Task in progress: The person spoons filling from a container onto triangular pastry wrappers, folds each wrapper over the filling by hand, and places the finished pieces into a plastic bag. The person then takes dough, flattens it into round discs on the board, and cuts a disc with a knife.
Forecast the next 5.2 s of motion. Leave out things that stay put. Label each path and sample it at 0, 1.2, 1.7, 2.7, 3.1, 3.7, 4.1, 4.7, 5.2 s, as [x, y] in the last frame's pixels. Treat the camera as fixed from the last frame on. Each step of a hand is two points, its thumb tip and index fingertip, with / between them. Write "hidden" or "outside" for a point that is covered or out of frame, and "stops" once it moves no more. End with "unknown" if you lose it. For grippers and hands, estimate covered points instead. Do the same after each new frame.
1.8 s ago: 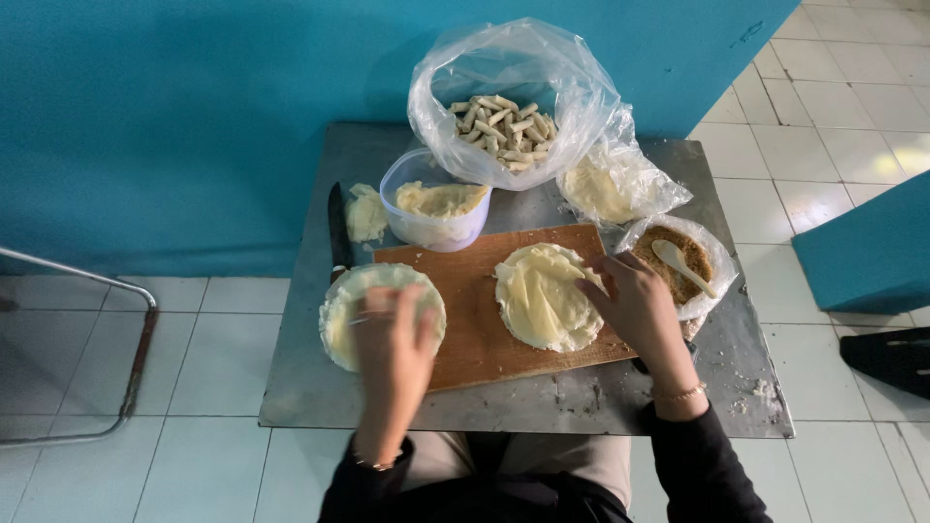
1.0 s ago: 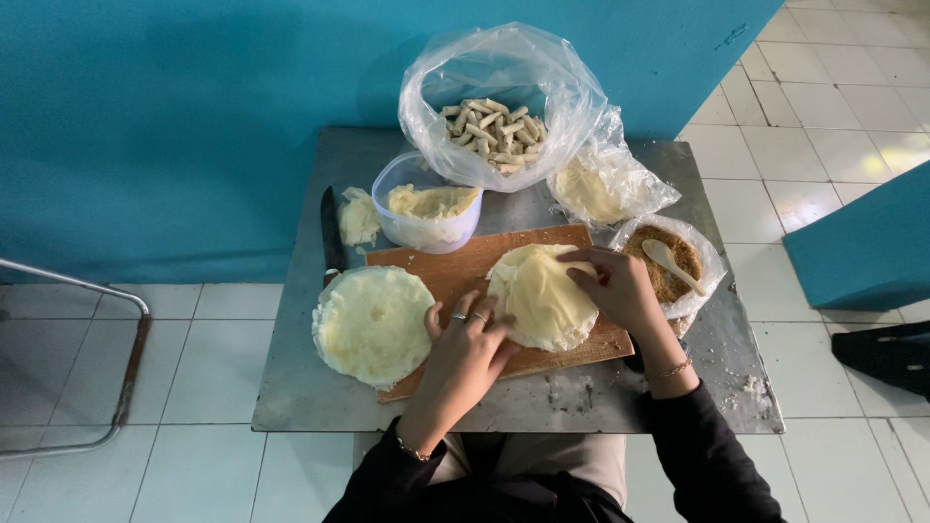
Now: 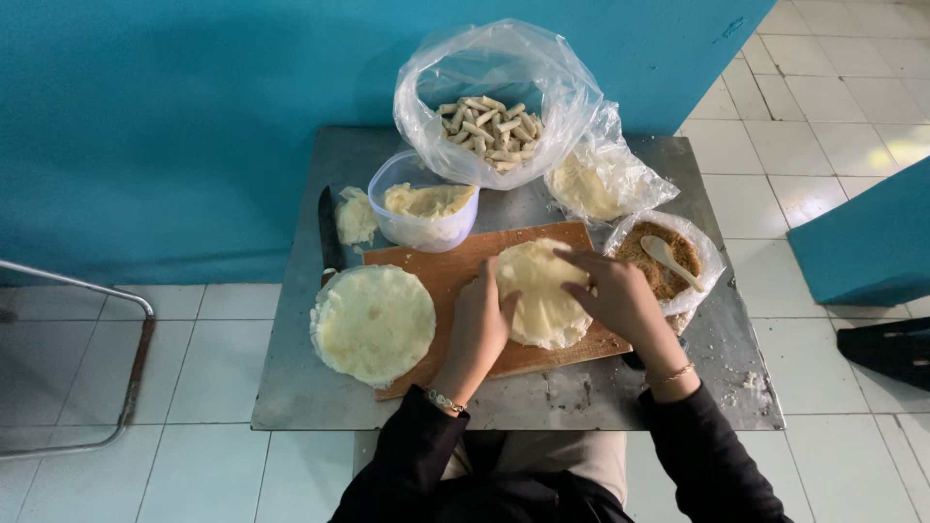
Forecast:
knife with wooden handle: [330, 253] [330, 253] [330, 253] [339, 242] [303, 191] [534, 279] [552, 289] [542, 336] [543, 336]
thin round pale pastry wrapper: [543, 293] [536, 291] [502, 300] [381, 320] stops
left hand: [518, 291]/[500, 259] [509, 296]/[473, 259] [467, 284]/[457, 277] [354, 233]/[324, 237] [308, 171]/[291, 175] [528, 256]/[533, 248] [535, 286]/[538, 281] [502, 308]/[499, 274] [502, 300]/[495, 262]
right hand: [564, 283]/[557, 248] [543, 278]/[545, 268] [531, 279]/[538, 269] [545, 267]/[554, 240] [556, 254]/[547, 239] [534, 220]/[519, 224] [563, 219]/[558, 228] [510, 269]/[519, 269] [513, 273]/[526, 274]

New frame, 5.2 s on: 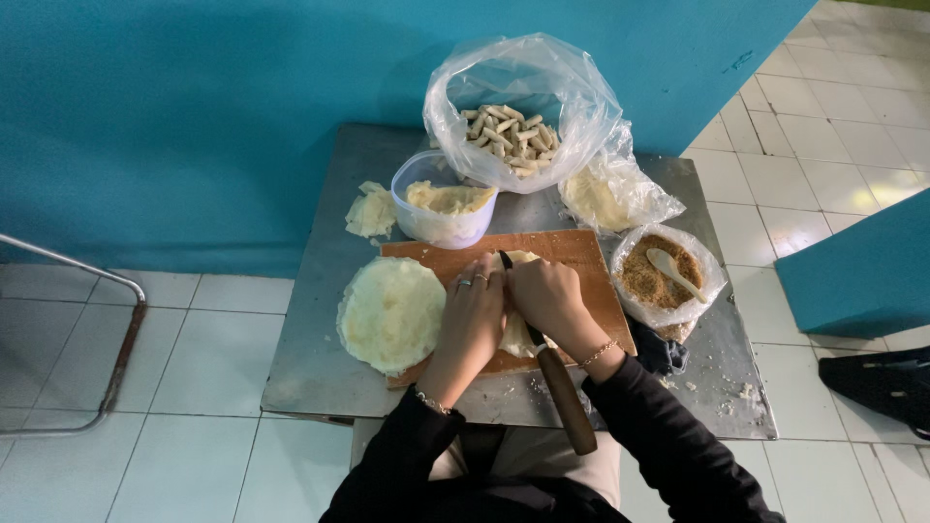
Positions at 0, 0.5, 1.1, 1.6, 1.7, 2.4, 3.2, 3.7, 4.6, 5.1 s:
knife with wooden handle: [541, 344] [536, 339] [527, 327] [524, 325] [531, 337] [535, 348] [542, 346] [538, 336] [542, 336] [540, 326]
left hand: [502, 307]/[497, 269] [500, 300]/[494, 252] [498, 291]/[490, 249] [496, 286]/[489, 243] [499, 292]/[488, 248] [497, 297]/[488, 255] [503, 300]/[494, 253] [502, 295]/[493, 253] [508, 290]/[499, 247] [506, 280]/[496, 236]
right hand: [513, 282]/[526, 283] [509, 268]/[517, 278] [500, 260]/[507, 269] [498, 257]/[505, 268] [503, 267]/[511, 278] [508, 276]/[515, 288] [506, 265]/[514, 271] [505, 266]/[516, 281] [504, 254]/[513, 260] [510, 259]/[518, 267]

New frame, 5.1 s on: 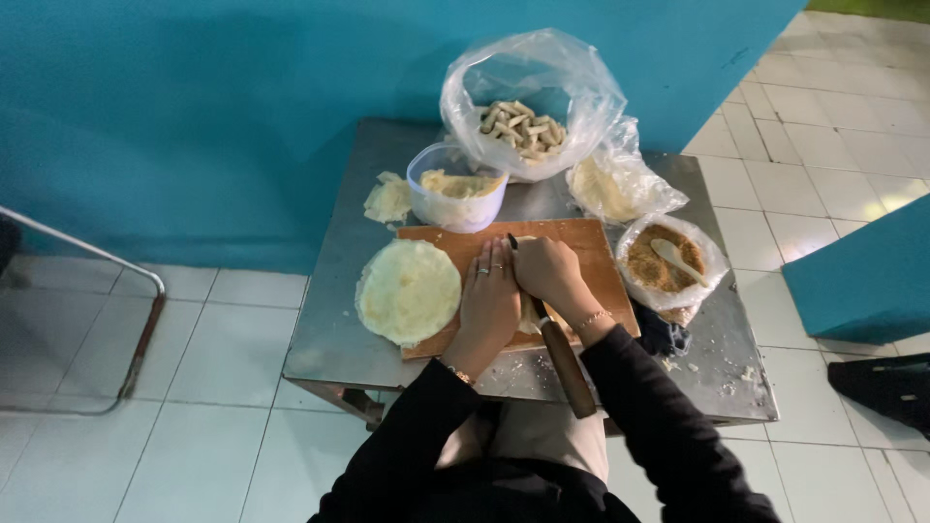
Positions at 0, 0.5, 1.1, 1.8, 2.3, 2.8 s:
knife with wooden handle: [546, 321] [627, 340] [618, 355] [598, 327] [558, 306] [554, 311]
left hand: [514, 275]/[505, 231] [515, 258]/[495, 216] [517, 267]/[492, 237] [518, 274]/[495, 233] [511, 264]/[485, 239] [506, 261]/[487, 250]
right hand: [518, 255]/[526, 264] [626, 262]/[610, 277] [615, 279]/[600, 292] [598, 251]/[583, 265] [536, 229]/[526, 243] [535, 232]/[526, 246]

